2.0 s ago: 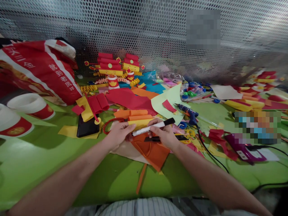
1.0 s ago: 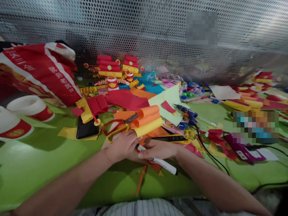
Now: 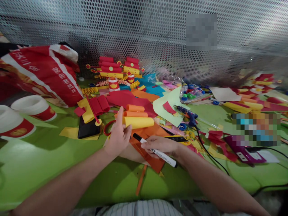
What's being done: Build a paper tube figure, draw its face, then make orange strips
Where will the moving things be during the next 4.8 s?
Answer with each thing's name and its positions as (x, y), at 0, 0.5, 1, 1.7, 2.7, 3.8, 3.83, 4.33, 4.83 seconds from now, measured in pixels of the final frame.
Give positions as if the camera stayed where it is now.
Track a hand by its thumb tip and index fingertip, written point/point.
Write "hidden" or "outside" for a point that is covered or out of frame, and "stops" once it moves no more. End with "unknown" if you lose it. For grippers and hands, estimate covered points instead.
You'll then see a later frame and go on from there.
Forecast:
white marker pen: (158, 153) (160, 152) (155, 137) (156, 126) (164, 132) (166, 128) (166, 130) (167, 144) (182, 136)
black marker cap: (137, 137) (140, 139) (138, 136) (134, 132) (139, 134) (142, 136) (141, 137) (139, 142) (132, 134)
stack of yellow and orange paper tubes: (137, 116) (145, 116) (141, 113) (137, 112) (143, 112) (144, 112) (147, 114) (147, 119) (133, 111)
left hand: (130, 126)/(131, 117) (134, 141)/(145, 134) (137, 135)/(140, 129) (140, 135)/(138, 131) (141, 135)/(137, 134) (142, 137)/(138, 138) (141, 138)/(138, 139) (140, 143)/(137, 144) (135, 130)/(130, 139)
right hand: (138, 146)/(151, 154) (139, 145)/(153, 153) (145, 129)/(146, 142) (150, 129)/(148, 127) (145, 135)/(146, 133) (145, 133)/(149, 133) (144, 135)/(149, 134) (140, 146)/(144, 143) (154, 130)/(160, 134)

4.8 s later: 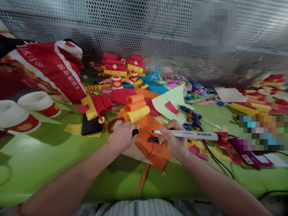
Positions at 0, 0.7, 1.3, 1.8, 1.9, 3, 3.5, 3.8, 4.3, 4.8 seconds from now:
white marker pen: (187, 134) (182, 124) (185, 125) (183, 127) (183, 126) (184, 125) (181, 123) (181, 123) (204, 124) (172, 133)
black marker cap: (135, 132) (127, 126) (119, 120) (121, 120) (121, 120) (119, 118) (127, 122) (127, 122) (126, 122) (128, 124)
stack of yellow and orange paper tubes: (136, 109) (146, 107) (151, 105) (148, 108) (148, 109) (147, 111) (147, 114) (148, 113) (149, 113) (151, 114)
right hand: (158, 128)/(164, 132) (168, 110)/(171, 107) (166, 113)/(173, 110) (164, 115)/(170, 111) (164, 115)/(169, 111) (164, 114)/(168, 112) (164, 113)/(168, 112) (164, 113)/(167, 111) (188, 111)/(180, 109) (154, 129)/(155, 124)

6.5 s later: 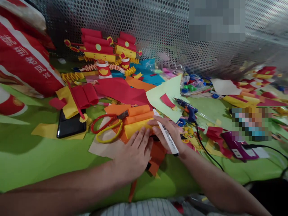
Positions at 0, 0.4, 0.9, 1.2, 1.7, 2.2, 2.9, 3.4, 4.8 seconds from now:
white marker pen: (168, 137) (170, 133) (186, 124) (169, 129) (160, 133) (158, 134) (157, 134) (157, 134) (176, 122)
right hand: (154, 128)/(151, 118) (155, 124)/(154, 113) (170, 120)/(170, 118) (154, 127)/(157, 127) (144, 134)/(147, 130) (144, 133)/(146, 131) (143, 133)/(145, 132) (142, 133)/(145, 132) (159, 120)/(163, 124)

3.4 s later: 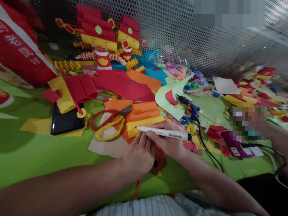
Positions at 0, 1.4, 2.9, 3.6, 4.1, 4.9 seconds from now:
white marker pen: (163, 133) (183, 121) (180, 120) (182, 119) (180, 120) (179, 119)
right hand: (147, 132)/(149, 130) (164, 118)/(168, 122) (162, 118)/(166, 122) (164, 116)/(169, 120) (162, 117)/(166, 121) (161, 117)/(166, 120)

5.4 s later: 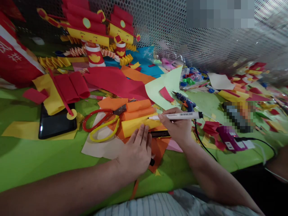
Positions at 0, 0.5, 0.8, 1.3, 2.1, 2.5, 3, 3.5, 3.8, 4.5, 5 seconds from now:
white marker pen: (176, 116) (177, 116) (177, 116) (176, 119) (175, 118) (175, 117) (176, 117) (183, 117) (179, 121) (174, 124) (174, 123)
right hand: (158, 115)/(162, 118) (159, 115)/(163, 118) (160, 114)/(163, 118) (158, 116)/(163, 120) (158, 116)/(162, 119) (158, 115)/(162, 119) (159, 115)/(163, 119) (165, 115)/(168, 114) (162, 121)/(163, 119) (158, 123)/(159, 122) (158, 122)/(160, 121)

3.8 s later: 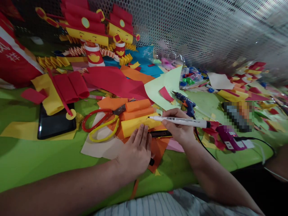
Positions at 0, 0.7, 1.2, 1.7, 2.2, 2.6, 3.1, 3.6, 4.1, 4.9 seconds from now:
white marker pen: (179, 121) (173, 124) (173, 123) (174, 124) (174, 124) (173, 123) (174, 123) (174, 122) (175, 122) (177, 121)

